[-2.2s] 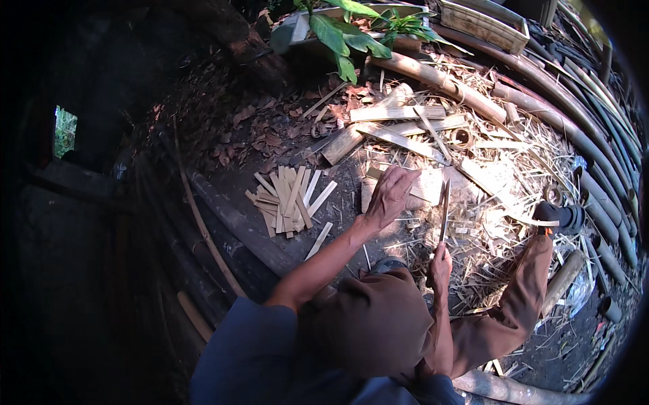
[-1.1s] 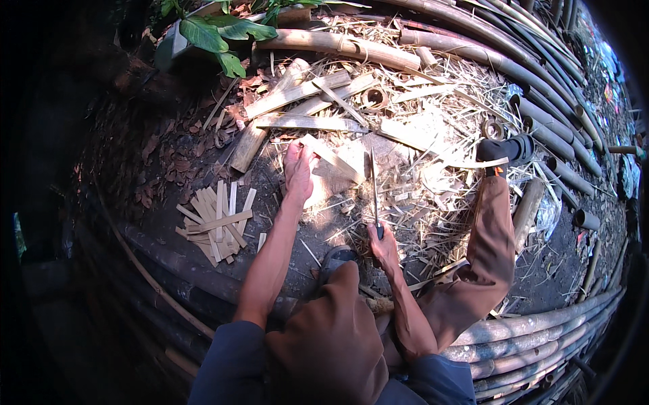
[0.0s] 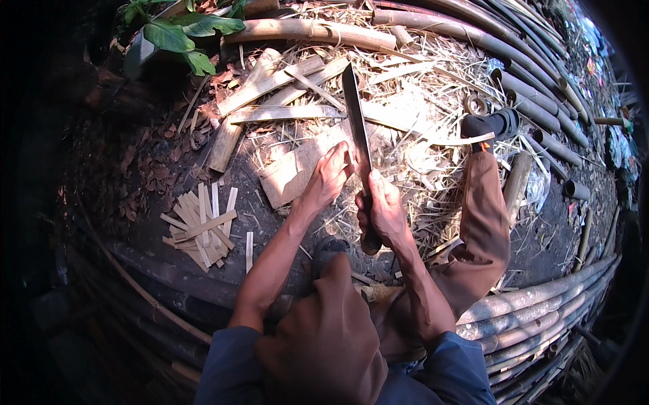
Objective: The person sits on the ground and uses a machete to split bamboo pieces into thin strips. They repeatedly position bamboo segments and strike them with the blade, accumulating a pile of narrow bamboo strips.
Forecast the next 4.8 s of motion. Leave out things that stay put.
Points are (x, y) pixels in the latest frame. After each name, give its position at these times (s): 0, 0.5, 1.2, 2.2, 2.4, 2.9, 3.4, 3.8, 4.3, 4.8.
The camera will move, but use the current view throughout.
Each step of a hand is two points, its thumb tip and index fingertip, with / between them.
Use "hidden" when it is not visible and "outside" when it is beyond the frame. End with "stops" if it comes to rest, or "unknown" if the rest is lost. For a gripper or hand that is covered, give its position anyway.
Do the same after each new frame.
machete: (361, 154) (359, 155) (355, 147) (354, 127) (345, 128) (351, 129) (360, 147) (359, 173) (358, 172) (349, 167)
flat pale bamboo slat: (350, 155) (350, 155) (351, 155) (351, 151) (345, 156) (353, 158) (367, 168) (350, 187) (354, 190) (349, 190)
left hand: (352, 167)/(352, 152) (352, 173)/(350, 152) (349, 165)/(355, 145) (348, 162)/(353, 144) (347, 169)/(346, 142) (315, 154)/(318, 158) (373, 168)/(359, 176) (378, 206)/(362, 207) (383, 216)/(358, 200) (371, 205)/(348, 191)
right hand: (372, 174)/(355, 183) (370, 175)/(358, 184) (365, 177)/(363, 159) (360, 175)/(357, 152) (357, 169)/(355, 147) (367, 173)/(368, 154) (360, 189)/(371, 169) (356, 221)/(355, 221) (359, 221)/(361, 209) (352, 209)/(352, 203)

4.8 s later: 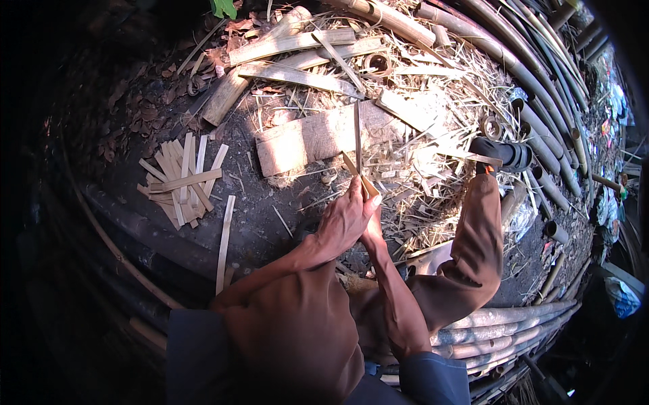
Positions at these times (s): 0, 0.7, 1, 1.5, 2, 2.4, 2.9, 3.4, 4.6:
machete: (358, 150) (342, 127) (342, 111) (347, 128) (337, 128) (337, 149) (338, 164) (346, 165) (347, 162)
flat pale bamboo slat: (359, 177) (345, 144) (351, 126) (355, 126) (343, 125) (327, 121) (318, 126) hidden hidden
thin curved bamboo strip: hidden hidden hidden hidden (309, 125) (297, 119) (330, 130) (358, 140) (342, 132)
left hand: (377, 198)/(355, 176) (332, 138)/(331, 141) (338, 157)/(306, 102) (361, 123)/(354, 105) (313, 120)/(314, 116) (309, 122)/(305, 118) (316, 124)/(315, 119) (313, 123)/(310, 117) (286, 95)/(280, 84)
right hand: (351, 193)/(351, 187) (341, 165)/(347, 165) (343, 159)/(348, 161) (339, 168)/(345, 165) (344, 169)/(344, 165) (339, 183)/(341, 188) (342, 194)/(343, 198) (342, 200)/(343, 206) (347, 194)/(343, 201)

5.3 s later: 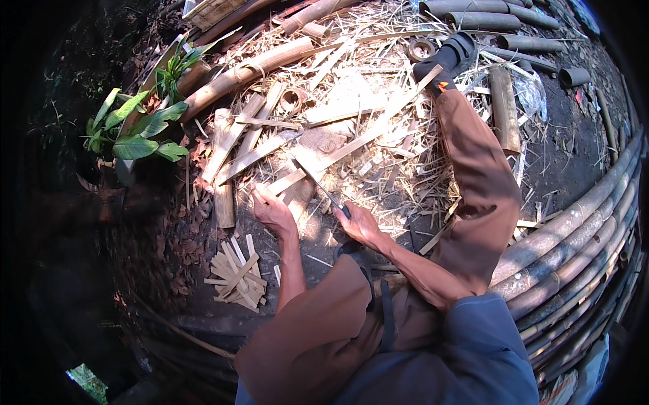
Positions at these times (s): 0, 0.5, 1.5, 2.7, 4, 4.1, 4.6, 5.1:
machete: (319, 185) (322, 189) (313, 180) (313, 195) (330, 185) (320, 188) (326, 160) (317, 150)
flat pale bamboo slat: hidden hidden (271, 176) (268, 190) (258, 213) (261, 204) (267, 173) (281, 222)
thin curved bamboo strip: (319, 165) (294, 193) (244, 252) stops
left hand: (257, 190)/(256, 188) (225, 214)/(212, 207) (269, 172)/(264, 171) (271, 185)/(266, 181) (255, 206)/(251, 200) (254, 199)/(250, 195) (287, 180)/(289, 176) (302, 233)/(307, 226)
right hand: (332, 215)/(343, 214) (339, 212)/(351, 215) (333, 219)/(342, 219) (336, 221)/(348, 219) (346, 214)/(355, 215) (340, 217)/(350, 218) (354, 197)/(355, 179) (354, 170)/(363, 168)

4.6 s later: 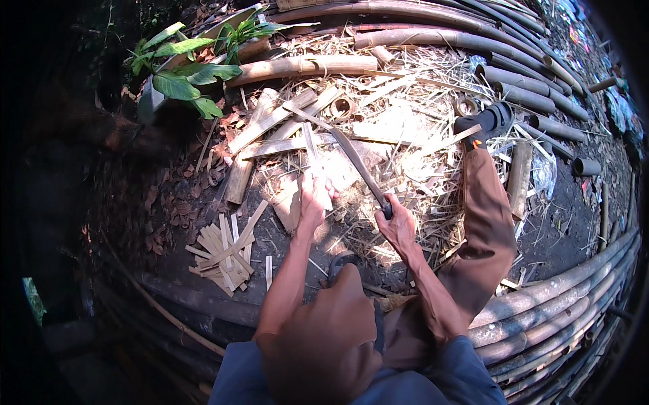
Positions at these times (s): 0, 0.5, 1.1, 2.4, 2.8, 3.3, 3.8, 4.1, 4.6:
machete: (363, 172) (357, 161) (338, 162) (349, 198) (401, 176) (487, 79) (377, 159) (373, 155) (340, 144)
flat pale bamboo slat: (315, 162) (326, 209) (301, 195) (222, 241) (223, 257) stops
wide mottled bamboo piece: (385, 134) (385, 134) (385, 134) (385, 134) (385, 134) (315, 163) (297, 159) (326, 163) (338, 162)
left hand: (321, 177)/(324, 174) (327, 229)/(332, 225) (326, 206)/(322, 193) (229, 256)/(218, 247) (351, 152)/(354, 129) (316, 189)/(326, 183) (302, 159)/(296, 153) (334, 163)/(329, 157) (350, 170)/(347, 164)
right hand: (377, 213)/(382, 199) (385, 190)/(391, 191) (352, 201)/(358, 196) (368, 228)/(371, 232) (385, 205)/(387, 219) (412, 109)/(409, 116) (384, 195)/(392, 191) (380, 203)/(388, 185) (360, 189)/(361, 173)

